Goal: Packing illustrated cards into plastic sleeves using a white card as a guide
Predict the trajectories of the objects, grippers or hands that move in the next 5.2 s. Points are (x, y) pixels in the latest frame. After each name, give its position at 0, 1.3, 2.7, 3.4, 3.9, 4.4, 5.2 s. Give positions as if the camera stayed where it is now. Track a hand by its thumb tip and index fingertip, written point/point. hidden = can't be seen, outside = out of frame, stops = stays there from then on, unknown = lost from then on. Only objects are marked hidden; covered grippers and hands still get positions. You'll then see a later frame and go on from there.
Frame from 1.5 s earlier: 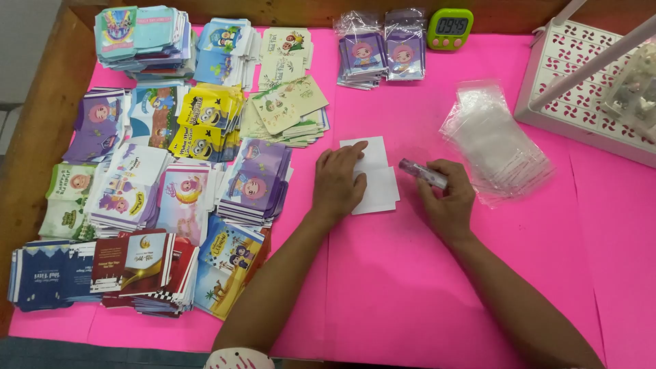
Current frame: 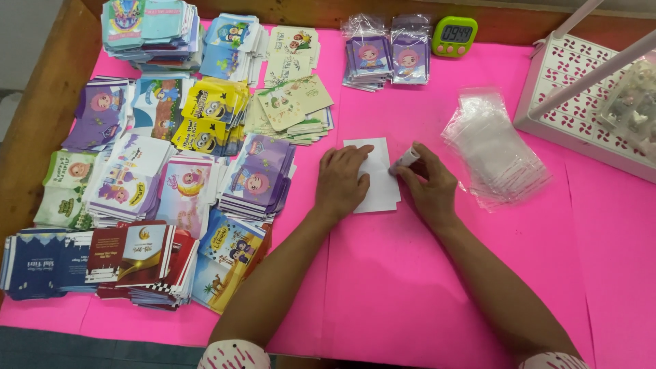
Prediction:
glue stick: (405, 161) (403, 170) (406, 197) (369, 207) (373, 207) (389, 208) (396, 203)
left hand: (363, 174)/(370, 149) (377, 179)/(377, 166) (367, 172)/(376, 166) (364, 173)/(371, 158) stops
right hand: (399, 166)/(417, 144) (398, 175)/(407, 156) (399, 201)/(408, 182) (366, 214)/(366, 194) (368, 215)/(366, 196) (379, 212)/(380, 194) (392, 208)/(393, 191)

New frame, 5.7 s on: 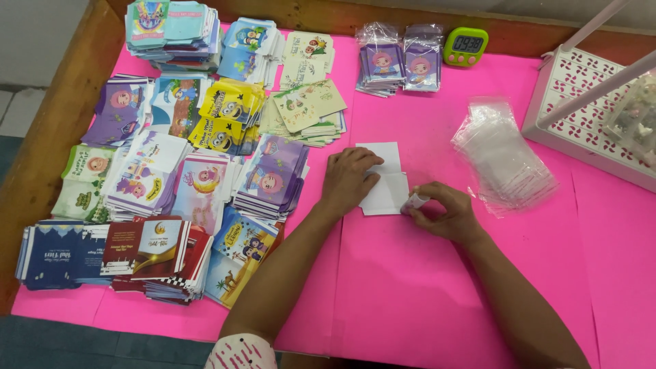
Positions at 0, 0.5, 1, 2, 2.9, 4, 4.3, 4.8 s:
glue stick: (415, 202) (427, 185) (438, 164) (437, 156) stops
left hand: (374, 175)/(381, 163) (374, 175)/(380, 163) (374, 176)/(380, 164) (377, 175)/(385, 171) (385, 203)/(398, 185) (382, 209)/(386, 177) (382, 202)/(388, 175) (381, 203)/(386, 179)
right hand: (408, 208)/(413, 189) (420, 193)/(433, 181) (429, 166)/(443, 152) (389, 215)/(391, 201) (391, 202)/(392, 198) (400, 201)/(396, 202) stops

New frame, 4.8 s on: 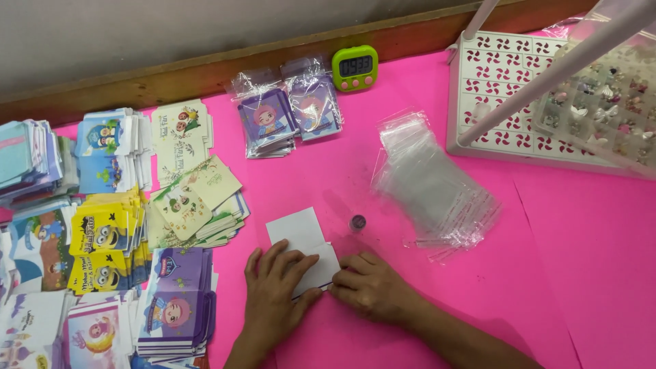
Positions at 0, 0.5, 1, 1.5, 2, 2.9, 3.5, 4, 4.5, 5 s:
left hand: (319, 287)/(315, 258) (300, 294)/(320, 280) (300, 297)/(320, 280) (308, 289)/(332, 280) (321, 287)/(332, 284) (321, 281)/(330, 266) (314, 277)/(327, 256) (309, 270)/(322, 245) (309, 269)/(321, 243) (287, 243)/(271, 216)
right hand: (331, 286)/(332, 287) (337, 285)/(337, 290) (334, 299)/(335, 291) (337, 285)/(334, 285) (344, 276)/(341, 266) (337, 279)/(334, 284) (328, 289)/(332, 288) (321, 297)/(330, 291) (319, 302)/(325, 287) (317, 298)/(324, 280)

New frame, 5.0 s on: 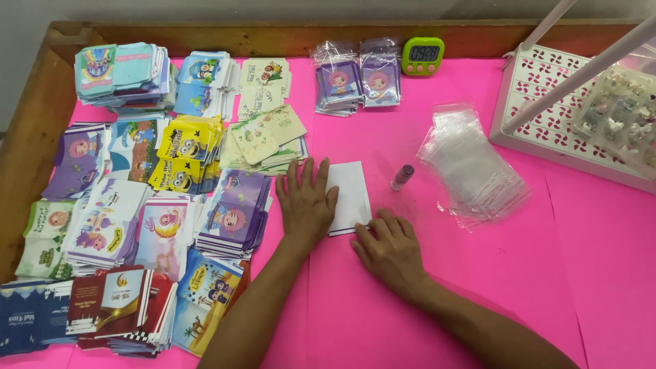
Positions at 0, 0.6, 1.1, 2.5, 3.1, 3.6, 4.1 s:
purple illustrated card envelope with white inside: (346, 198) (345, 201) (346, 202) (348, 217) stops
left hand: (335, 186)/(326, 162) (329, 186)/(321, 161) (335, 190)/(332, 164) (324, 207)/(351, 178) (340, 203)/(344, 172) (338, 201)/(352, 184) (350, 212)/(360, 183)

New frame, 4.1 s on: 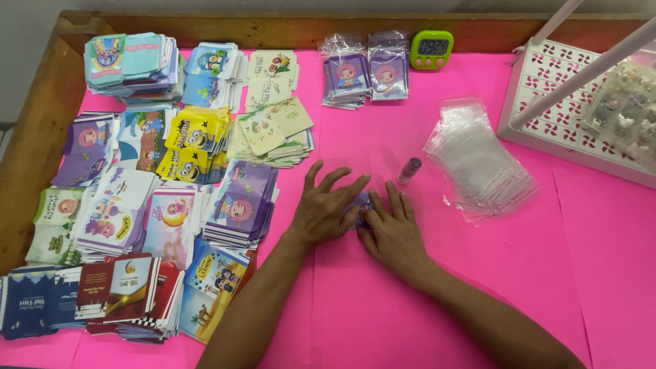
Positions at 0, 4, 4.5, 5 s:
left hand: (358, 205)/(369, 176) outside (356, 187)/(356, 179) (354, 190)/(350, 184)
right hand: (358, 227)/(366, 215) (364, 221)/(373, 208) (364, 221)/(373, 203) (374, 212)/(376, 206)

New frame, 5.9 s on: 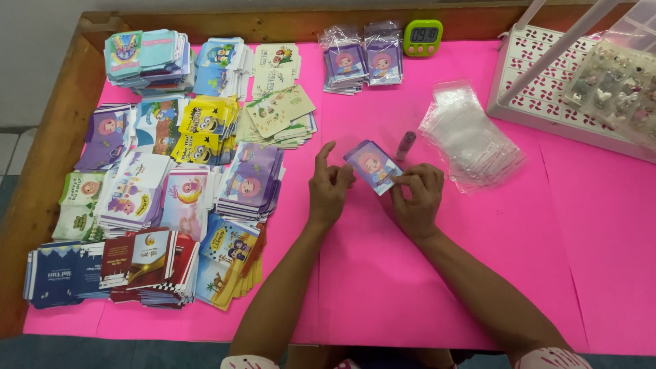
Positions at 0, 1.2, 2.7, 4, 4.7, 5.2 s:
purple illustrated card envelope with white inside: (373, 167) (350, 169) (348, 169) (352, 158) (362, 173) (364, 180)
clear plastic sleeve: hidden hidden (382, 181) (369, 214) (382, 212) (381, 214)
left hand: (349, 168)/(335, 145) (342, 173)/(344, 155) (347, 172)/(349, 174) (357, 181)/(349, 155) (359, 182)/(361, 169) (354, 184)/(364, 176)
right hand: (398, 175)/(395, 180) (445, 157)/(443, 155) (396, 182)/(391, 173) (378, 193)/(378, 183) (381, 189)/(383, 179) (385, 191)/(383, 174)

